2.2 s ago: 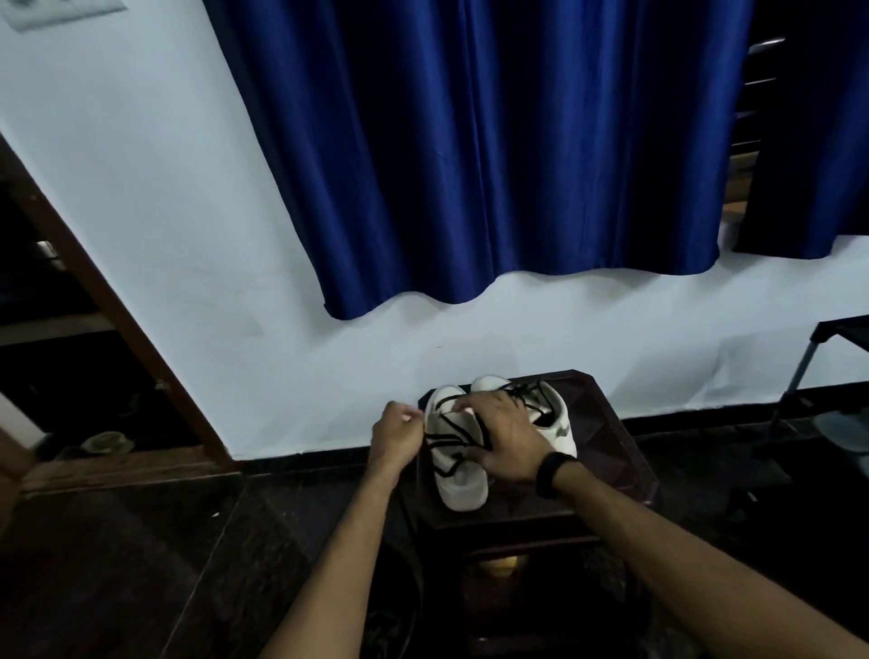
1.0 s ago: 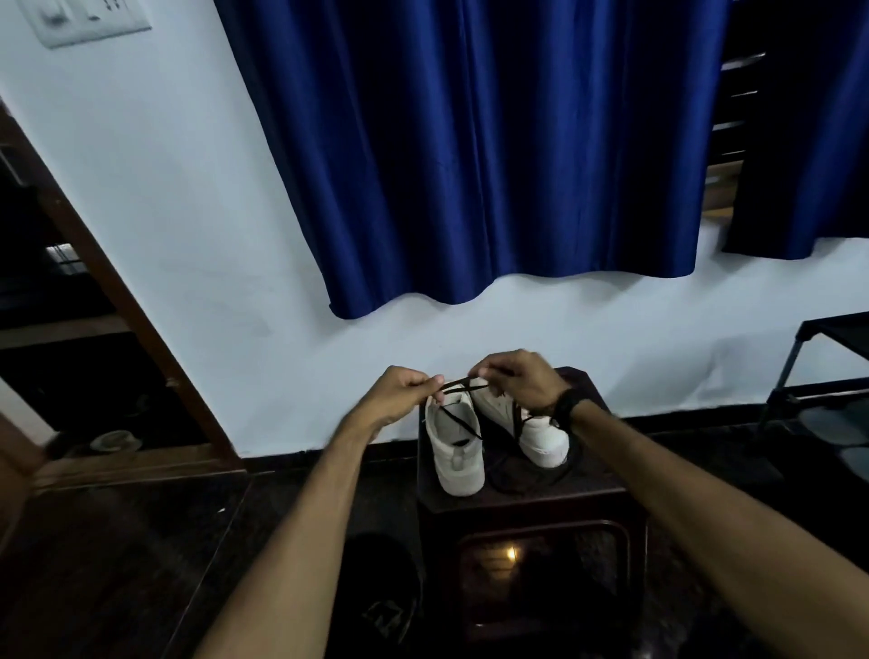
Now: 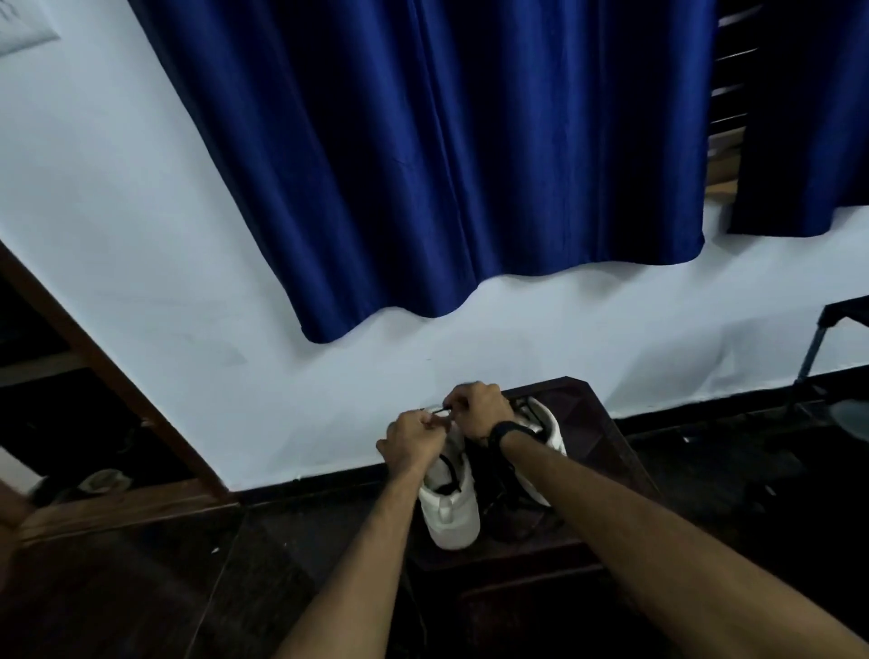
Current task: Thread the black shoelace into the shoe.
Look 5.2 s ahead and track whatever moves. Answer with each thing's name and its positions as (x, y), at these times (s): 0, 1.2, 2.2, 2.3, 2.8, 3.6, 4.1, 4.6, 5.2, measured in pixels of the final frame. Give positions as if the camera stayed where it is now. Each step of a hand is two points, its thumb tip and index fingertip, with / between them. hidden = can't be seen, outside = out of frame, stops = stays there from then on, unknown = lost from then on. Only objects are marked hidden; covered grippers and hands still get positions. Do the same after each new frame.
black shoelace: (443, 412) (456, 420) (455, 421) (454, 420) (454, 422) (453, 419) (450, 419) (448, 424) (459, 428)
left hand: (441, 420)/(444, 424) (454, 442)/(454, 429) (453, 439)/(456, 426) (452, 438)/(454, 424) (451, 436)/(454, 426) (454, 432)/(454, 432) (459, 438)/(460, 438) (443, 446)/(443, 443) (447, 431)/(445, 429)
right hand: (460, 411)/(445, 410) (472, 413)/(475, 412) (473, 414)/(471, 412) (473, 411)/(468, 412) (468, 414)/(468, 412) (468, 412)/(468, 414) (463, 420)/(461, 419) (438, 446)/(452, 434) (468, 440)/(483, 441)

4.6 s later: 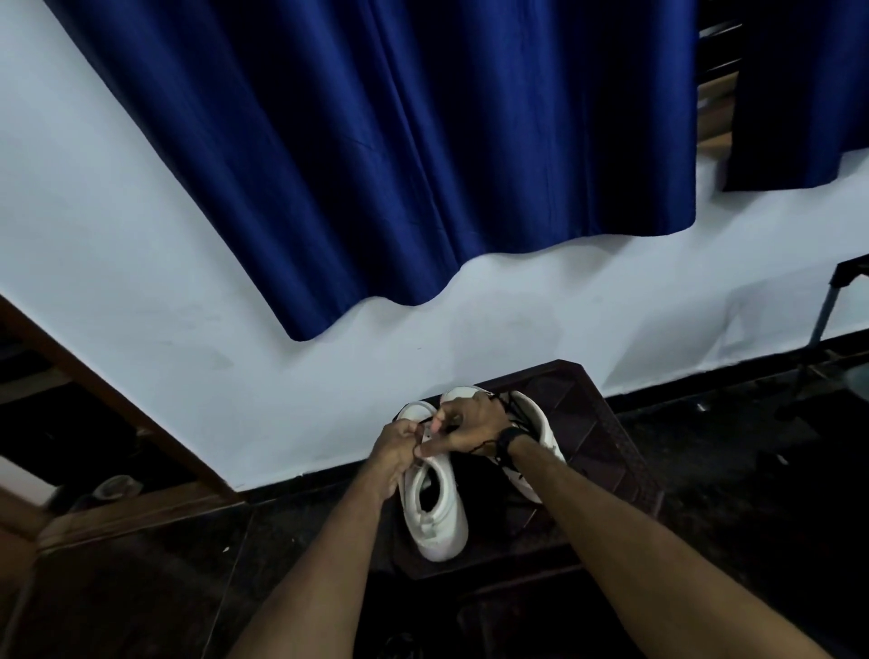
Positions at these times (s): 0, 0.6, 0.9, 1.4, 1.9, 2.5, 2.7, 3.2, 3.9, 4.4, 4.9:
black shoelace: (429, 423) (441, 426) (449, 418) (444, 419) (434, 429) (428, 438) (416, 439) (421, 422) (422, 427) (406, 414) (401, 383)
white sneaker: (430, 489) (434, 489) (437, 487) (438, 479) (435, 480) (434, 481) (434, 481) (433, 483) (426, 489) (434, 482) (428, 464)
left hand: (428, 444)/(427, 442) (431, 429)/(430, 426) (437, 430)/(437, 415) (417, 428)/(424, 429) (428, 460)/(436, 443) (423, 448)/(429, 456) (417, 448)/(420, 451) (406, 429)/(418, 428) (406, 428)/(418, 421) (426, 437)/(411, 413) (462, 439)/(455, 433)
right hand: (419, 447)/(435, 432) (450, 439)/(468, 438) (456, 436)/(474, 448) (461, 422)/(484, 426) (453, 446)/(454, 448) (430, 430)/(439, 445) (422, 440)/(426, 450) (425, 419)/(422, 424) (421, 422)/(425, 415) (399, 393)/(394, 397) (386, 336)/(382, 349)

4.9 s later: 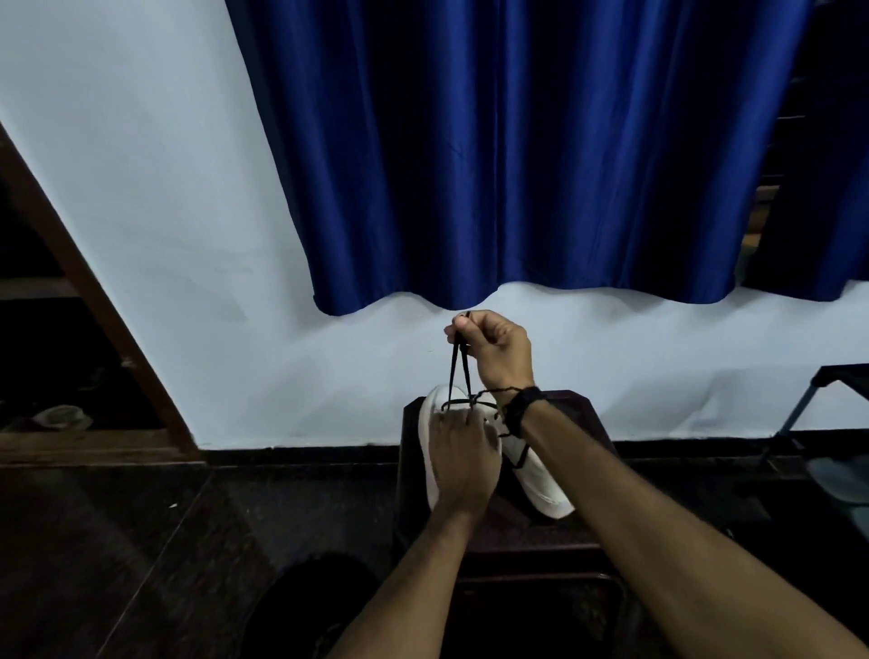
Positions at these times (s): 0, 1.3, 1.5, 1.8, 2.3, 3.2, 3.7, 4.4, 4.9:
black shoelace: (462, 367) (502, 406) (471, 353) (475, 355) (505, 382) (468, 406) (464, 479) (476, 400) (484, 390)
white sneaker: (449, 451) (452, 466) (455, 467) (456, 468) (458, 469) (456, 474) (459, 478) (460, 463) (462, 465)
left hand: (486, 435)/(479, 429) (465, 430)/(455, 462) (469, 434)/(457, 464) (474, 444)/(466, 448) (472, 436)/(463, 430) (479, 357)/(472, 400) (484, 446)/(473, 444) (510, 468)/(479, 450) (507, 468)/(486, 463)
right hand: (458, 322)/(454, 332) (552, 319)/(554, 360) (475, 221)/(486, 233) (488, 277)/(490, 287) (474, 337)/(525, 375) (497, 398)/(505, 420) (454, 412)/(455, 421) (470, 370)/(467, 376) (485, 355)/(480, 362)

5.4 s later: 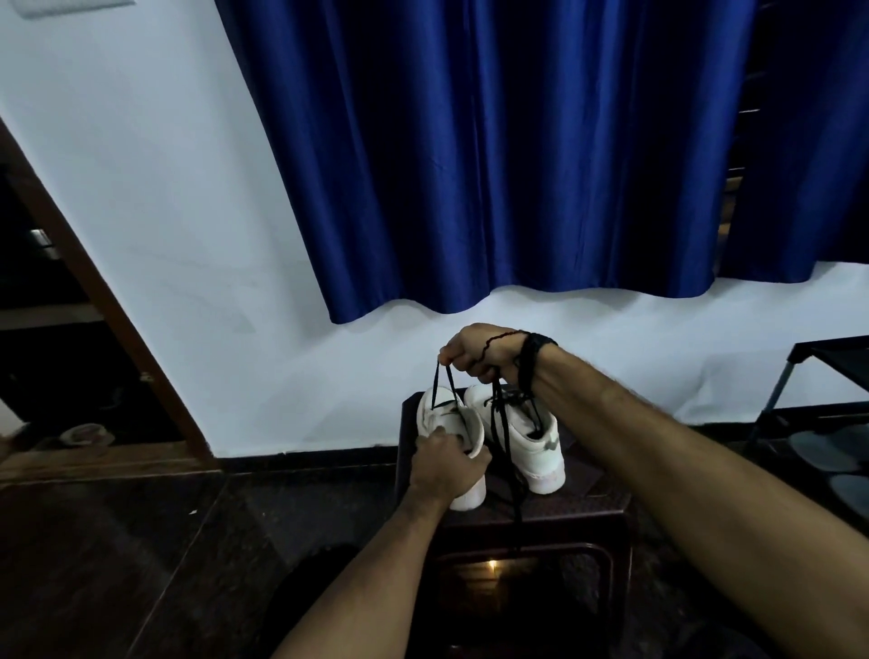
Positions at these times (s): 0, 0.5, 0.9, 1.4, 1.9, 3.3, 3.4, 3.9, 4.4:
black shoelace: (464, 383) (471, 396) (466, 394) (472, 397) (458, 414) (443, 433) (442, 433) (434, 434) (428, 421)
left hand: (490, 447)/(464, 453) (425, 365)/(454, 393) (448, 411)/(433, 423) (425, 398)/(426, 424) (449, 377)/(445, 405) (419, 431)/(423, 426) (420, 430)/(425, 423) (422, 430)/(424, 419) (421, 429)/(428, 414)
right hand: (455, 357)/(449, 359) (458, 382)/(454, 402) (479, 329)/(472, 353) (532, 322)/(519, 331) (459, 383)/(451, 397) (446, 409)/(450, 412) (446, 405)/(449, 408) (440, 409)/(443, 410) (434, 420)/(442, 420)

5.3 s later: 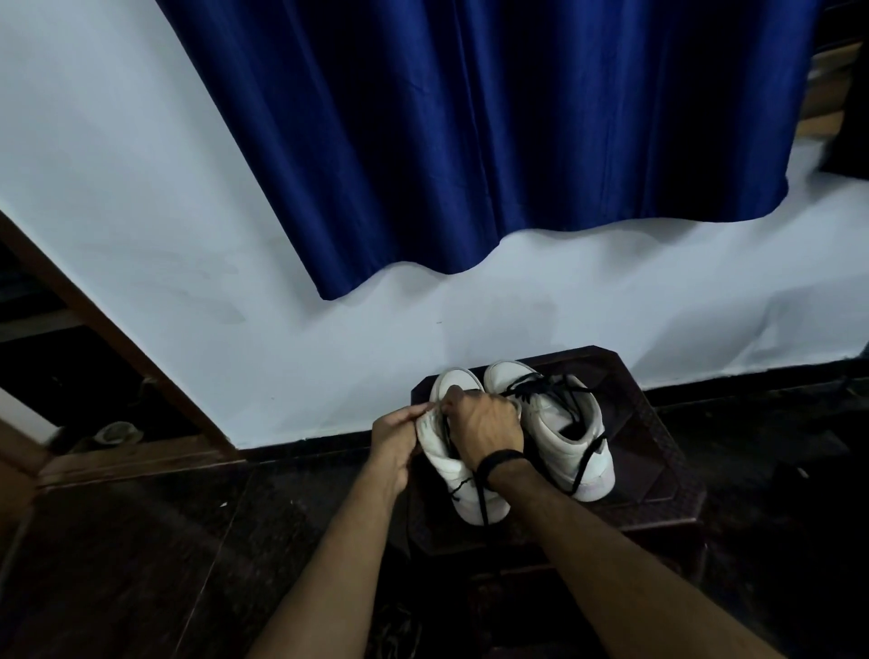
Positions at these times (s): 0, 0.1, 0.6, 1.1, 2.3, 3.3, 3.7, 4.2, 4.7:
left hand: (433, 426)/(438, 415) (435, 423)/(439, 413) (412, 425)/(403, 417) (398, 423)/(399, 418) (428, 433)/(437, 427) (421, 427)/(429, 420) (342, 445)/(347, 441) (437, 412)/(430, 409) (423, 415)/(419, 413)
right hand: (454, 406)/(456, 408) (454, 408)/(456, 410) (444, 406)/(468, 416) (457, 418)/(467, 410) (457, 417)/(466, 417) (479, 406)/(476, 393) (486, 419)/(483, 390) (472, 420)/(476, 410) (452, 420)/(463, 408)

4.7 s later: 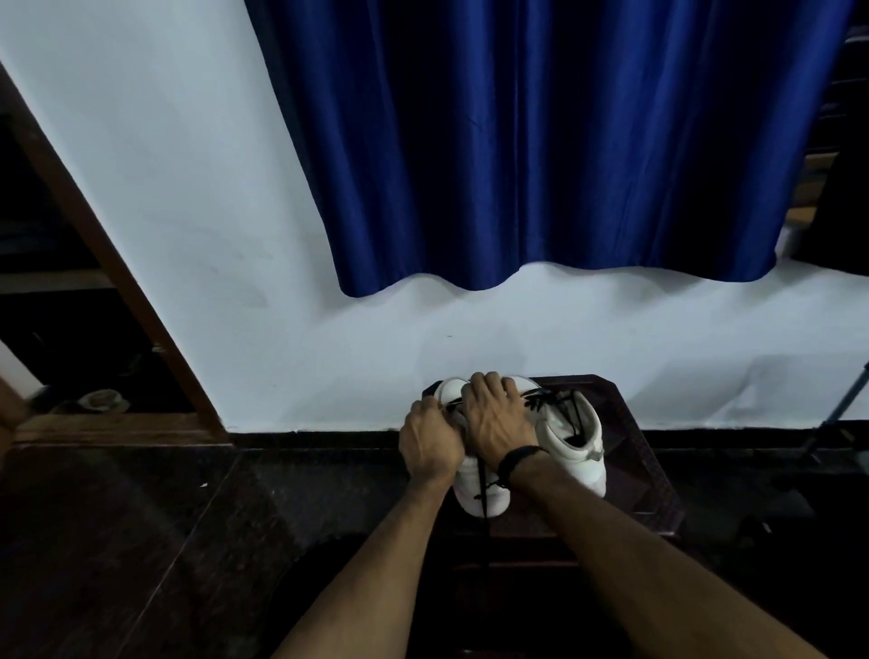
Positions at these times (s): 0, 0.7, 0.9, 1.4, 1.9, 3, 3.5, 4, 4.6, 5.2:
black shoelace: (455, 408) (487, 377) (487, 377) (478, 409) (471, 415) (475, 402) (483, 401) (489, 406) (493, 409) (496, 409)
left hand: (440, 409)/(435, 408) (490, 406)/(495, 369) (474, 372)/(477, 375) (502, 361)/(511, 380) (440, 367)/(437, 349) (454, 395)/(458, 397) (468, 395)/(468, 398) (475, 400)/(473, 403) (489, 401)/(478, 402) (489, 406)/(477, 413)
right hand: (465, 418)/(477, 408) (489, 352)/(491, 364) (495, 361)/(498, 373) (485, 375)/(480, 391) (508, 390)/(505, 404) (485, 397)/(489, 404) (488, 399)/(489, 407) (495, 411)/(490, 415) (498, 413)/(494, 414) (493, 401)/(499, 420)

